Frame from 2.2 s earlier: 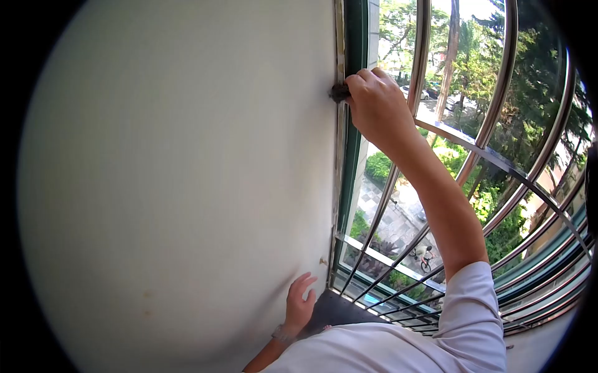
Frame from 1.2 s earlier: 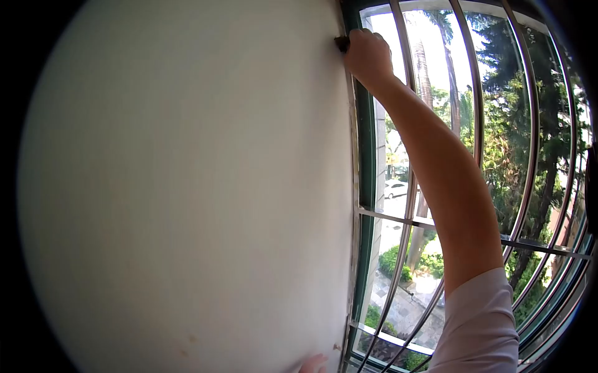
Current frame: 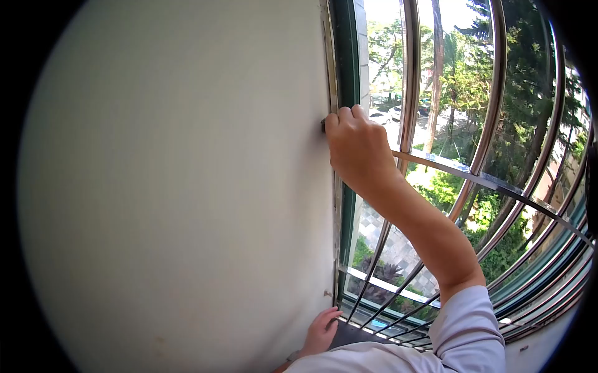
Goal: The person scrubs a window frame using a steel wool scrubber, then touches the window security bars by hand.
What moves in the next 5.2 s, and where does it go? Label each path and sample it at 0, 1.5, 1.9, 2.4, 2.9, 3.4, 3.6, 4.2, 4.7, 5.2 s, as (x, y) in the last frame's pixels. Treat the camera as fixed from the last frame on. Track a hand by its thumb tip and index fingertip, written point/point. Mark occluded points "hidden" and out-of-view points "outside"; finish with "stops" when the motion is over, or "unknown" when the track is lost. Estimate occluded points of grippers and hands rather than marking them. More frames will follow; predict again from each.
steel wool scrubber: (325, 126) (395, 297) (348, 76) outside outside outside outside outside outside (346, 98)
left hand: (336, 323)/(340, 314) (377, 334)/(372, 315) (344, 331)/(344, 318) (339, 309)/(343, 299) (338, 297)/(340, 288) (336, 294)/(336, 284) (339, 292)/(337, 281) (333, 294)/(331, 283) (331, 303)/(334, 293) (327, 317)/(330, 308)
right hand: (342, 136)/(342, 135) (393, 303)/(393, 289) (367, 71)/(356, 67) outside outside outside outside outside outside (362, 97)/(354, 95)

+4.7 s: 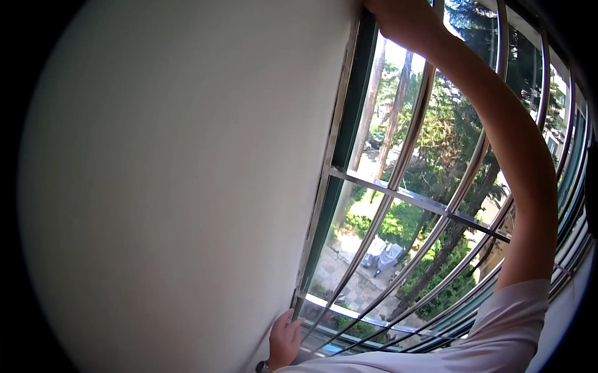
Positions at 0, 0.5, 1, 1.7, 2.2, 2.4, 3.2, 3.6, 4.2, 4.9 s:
steel wool scrubber: (365, 7) (344, 131) (332, 163) (345, 342) outside outside outside outside outside outside
left hand: (300, 330)/(303, 320) (297, 343)/(301, 335) (317, 345)/(322, 335) (349, 372)/(351, 363) (350, 372)/(349, 362) (351, 361)/(347, 351) (348, 371)/(344, 362) outside/(349, 370) (407, 342)/(413, 328) (435, 318)/(443, 302)
right hand: (380, 27)/(380, 22) (360, 132)/(353, 129) (345, 162)/(345, 163) (348, 346)/(347, 339) outside outside outside outside outside outside

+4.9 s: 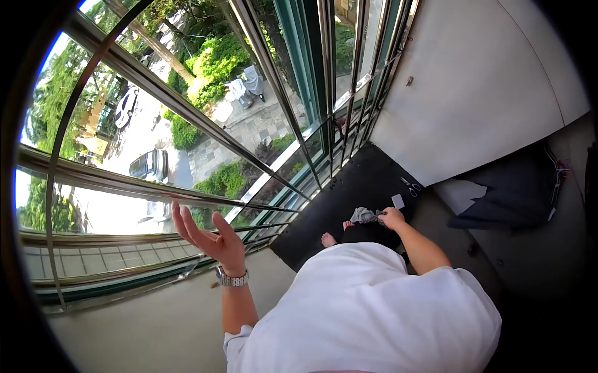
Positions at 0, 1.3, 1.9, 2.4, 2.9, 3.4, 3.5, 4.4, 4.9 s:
steel wool scrubber: (380, 217) (383, 209) (355, 190) (359, 205) (384, 193) (395, 185) (397, 189) (403, 189) (400, 179)
left hand: (214, 213)/(183, 206) (198, 185)/(167, 194) (213, 185)/(174, 184) (259, 109)/(233, 57) (263, 102)/(247, 61) (247, 65)/(223, 25) (246, 68)/(223, 28) (294, 157)/(280, 134) (264, 26)/outside
right hand: (379, 217)/(383, 214) (379, 210)/(385, 208) (352, 190)/(356, 185) (357, 206)/(361, 202) (382, 191)/(385, 187) (394, 182)/(395, 179) (396, 186)/(396, 183) (402, 185)/(403, 183) (401, 178)/(400, 175)

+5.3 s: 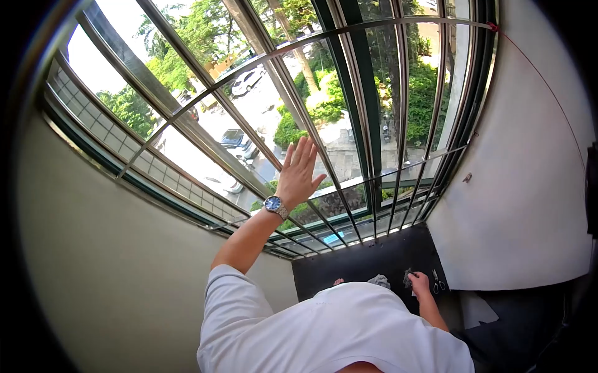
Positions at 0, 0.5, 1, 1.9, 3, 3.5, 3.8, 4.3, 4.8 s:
steel wool scrubber: (408, 279) (416, 269) (424, 291) hidden hidden hidden hidden hidden hidden
left hand: (325, 173)/(313, 144) (332, 116)/(285, 81) (322, 103)/(305, 82) (324, 105)/(319, 83) (316, 114)/(323, 90) (325, 112)/(325, 89) (323, 115)/(331, 90) (321, 111)/(330, 92) unknown
right hand: (408, 275)/(410, 275) (417, 266)/(418, 268) (425, 286)/(425, 287) (417, 199)/(414, 198) (384, 81)/(373, 80) (360, 77)/(352, 63) (351, 68)/(348, 56) (276, 62)/(263, 68) (283, 83)/(264, 86)

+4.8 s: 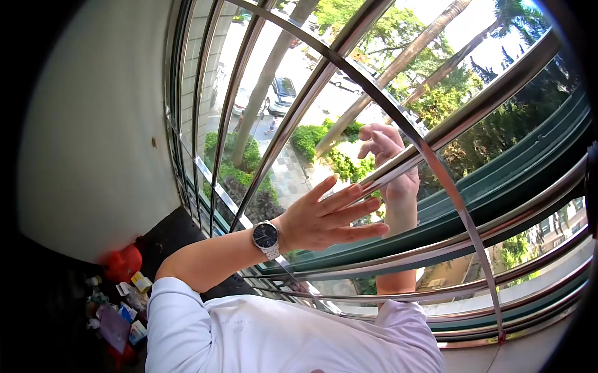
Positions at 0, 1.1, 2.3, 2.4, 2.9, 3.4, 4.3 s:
right hand: (379, 159)/(369, 134) (370, 162)/(364, 129) (375, 166)/(367, 148) (376, 180)/(373, 158) (380, 187)/(386, 164) (377, 189)/(383, 167) (374, 192)/(375, 167)

